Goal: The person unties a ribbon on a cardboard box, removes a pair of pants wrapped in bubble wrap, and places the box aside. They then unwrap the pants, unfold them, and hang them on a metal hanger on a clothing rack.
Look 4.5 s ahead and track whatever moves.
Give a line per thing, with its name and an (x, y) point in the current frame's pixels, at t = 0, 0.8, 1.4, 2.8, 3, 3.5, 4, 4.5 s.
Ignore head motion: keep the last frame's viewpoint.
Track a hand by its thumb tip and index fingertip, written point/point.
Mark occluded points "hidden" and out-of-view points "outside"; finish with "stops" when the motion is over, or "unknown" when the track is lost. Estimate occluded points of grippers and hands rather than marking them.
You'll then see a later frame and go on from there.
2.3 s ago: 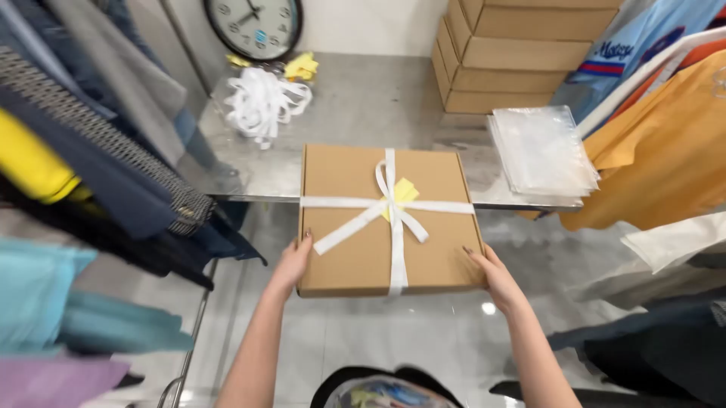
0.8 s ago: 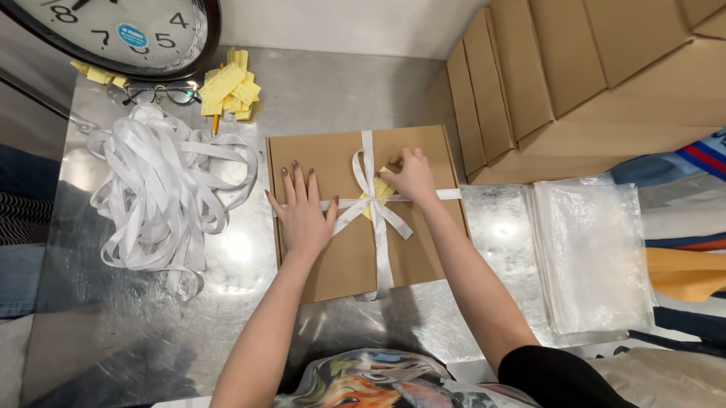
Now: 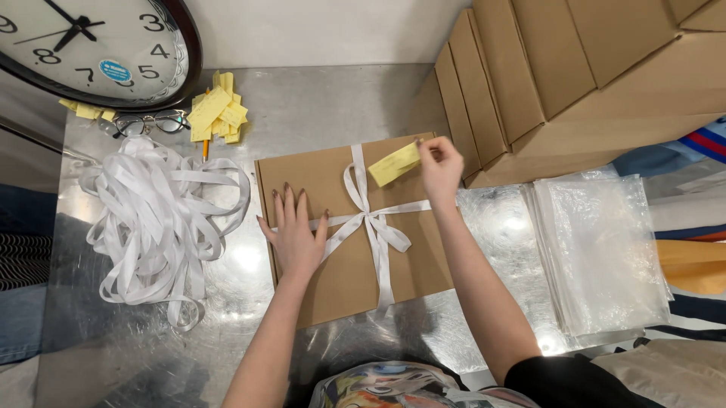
yellow paper note: (395, 164) (251, 144) (231, 116) stops
long white ribbon: (368, 214) (368, 214) (371, 212) (351, 223) (353, 222) (356, 221) (347, 226) (349, 225)
left hand: (326, 212)/(304, 193) (234, 152)/(244, 157) (304, 191)/(300, 197) (184, 280)/(164, 272) (288, 251)/(262, 243) (378, 260)/(371, 260) (321, 258)/(321, 260) (208, 262)/(180, 264)
right hand: (421, 144)/(421, 147) (370, 167)/(367, 161) (385, 211)/(388, 204) (385, 198)/(397, 173) stops

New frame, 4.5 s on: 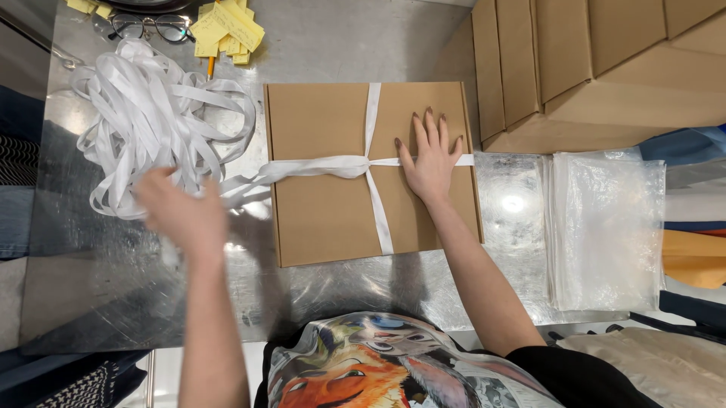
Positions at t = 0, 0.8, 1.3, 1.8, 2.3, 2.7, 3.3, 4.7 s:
left hand: (205, 177)/(176, 174) (385, 167)/(385, 155) (380, 172)/(375, 157) (367, 173)/(364, 156) (366, 171)/(361, 158) (366, 172)/(360, 161) (357, 172)/(357, 163) (343, 188)/(342, 184)
right hand: (399, 141)/(415, 116) (400, 142)/(415, 116) (399, 140)/(415, 116) (392, 148)/(401, 131) (368, 168)/(373, 162) (370, 171)/(375, 164) (371, 166)/(376, 164) (372, 164)/(378, 162)

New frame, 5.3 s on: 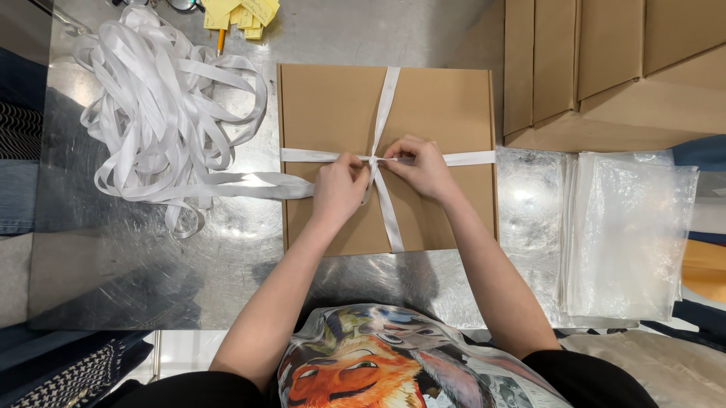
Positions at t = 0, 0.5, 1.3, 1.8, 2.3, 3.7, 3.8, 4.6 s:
long white ribbon: (373, 160) (374, 161) (371, 165) (373, 168) (375, 164) (391, 157) stops
left hand: (366, 169)/(361, 168) (367, 165)/(366, 167) (369, 171)/(369, 179) (400, 228)/(386, 228) (404, 237)/(400, 225) (372, 169)/(360, 159) (379, 166)/(363, 163) (373, 166)/(366, 159)
right hand: (385, 165)/(385, 159) (386, 164)/(383, 159) (383, 161)/(380, 158) (353, 131)/(350, 135) outside (384, 141)/(396, 130) (384, 164)/(397, 152) (390, 183)/(391, 185)

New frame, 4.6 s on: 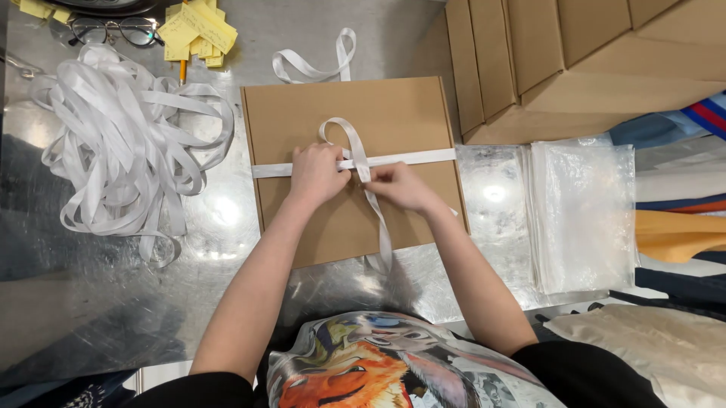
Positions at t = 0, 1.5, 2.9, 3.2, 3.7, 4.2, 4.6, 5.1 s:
flat brown cardboard box: (353, 169) (337, 177) (373, 183) stops
long white ribbon: (361, 167) (354, 143) (412, 72) (430, 76) (506, 51) (558, 42) (571, 60) (485, 106)
left hand: (346, 174)/(339, 168) (350, 161)/(341, 158) (434, 107)/(452, 83) (483, 132)/(492, 115) (458, 130)/(429, 144) (437, 132)/(411, 152) (419, 110)/(400, 144) (421, 98)/(407, 129)
right hand: (364, 188)/(365, 190) (371, 139)/(382, 154) (461, 22)/(432, 64) (450, 42)/(507, 57) outside/(616, 6) outside outside (554, 132)/(560, 103)

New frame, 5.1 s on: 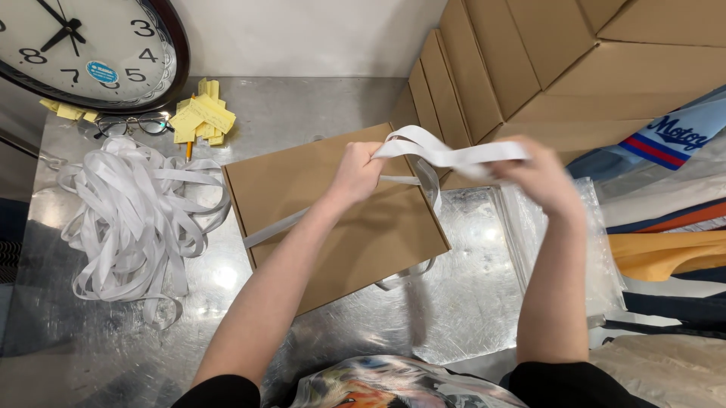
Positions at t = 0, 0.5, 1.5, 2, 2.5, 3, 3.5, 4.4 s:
long white ribbon: (437, 153) (390, 170) (420, 176) (441, 160) (452, 130) (457, 109) (423, 91) (430, 147)
left hand: (385, 152)/(377, 177) (393, 153)/(381, 178) (382, 175)/(390, 181) (412, 139)/(427, 149) (390, 163)/(401, 167) (288, 190)/(272, 211) (185, 88)/(220, 119) (246, 211)/(243, 200)
right hand: (494, 168)/(496, 146) (387, 182)/(392, 140) (419, 128)/(429, 165) (459, 106)/(464, 148) (501, 32)/(489, 93) (541, 17)/(534, 70) (547, 34)/(544, 74) (499, 51)/(499, 102)

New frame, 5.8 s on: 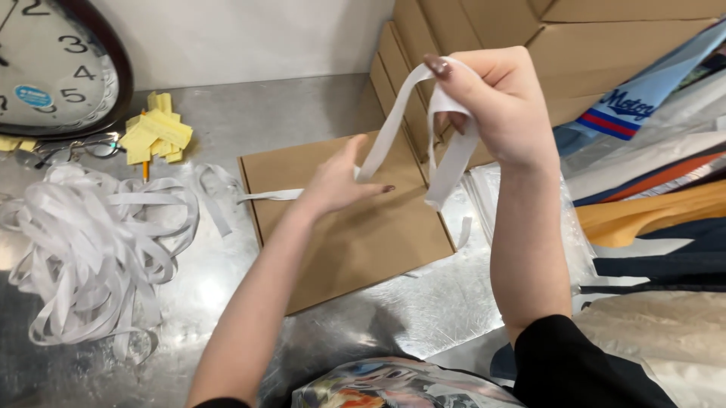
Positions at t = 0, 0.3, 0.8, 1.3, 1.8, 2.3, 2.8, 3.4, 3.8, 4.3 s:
long white ribbon: (397, 125) (436, 152) (464, 152) (474, 138) (425, 90) (363, 122) (295, 208) (311, 131) (363, 148) (345, 142)
left hand: (391, 190)/(364, 137) (436, 186)/(440, 174) (438, 175)/(428, 193) (492, 104)/(493, 131) (317, 57)/(311, 88) (114, 163)/(100, 189) (215, 130)/(228, 146) (291, 146)/(281, 153) (402, 191)/(399, 180) (262, 169)/(257, 185)
right hand: (433, 59)/(462, 118) (455, 76)/(500, 122) (524, 81)/(522, 145) (617, 69)/(579, 121) (591, 67)/(572, 108) (667, 61)/(641, 94) (395, 197)/(404, 160) (315, 129)/(328, 157) (302, 61)/(358, 96) (492, 88)/(499, 110)

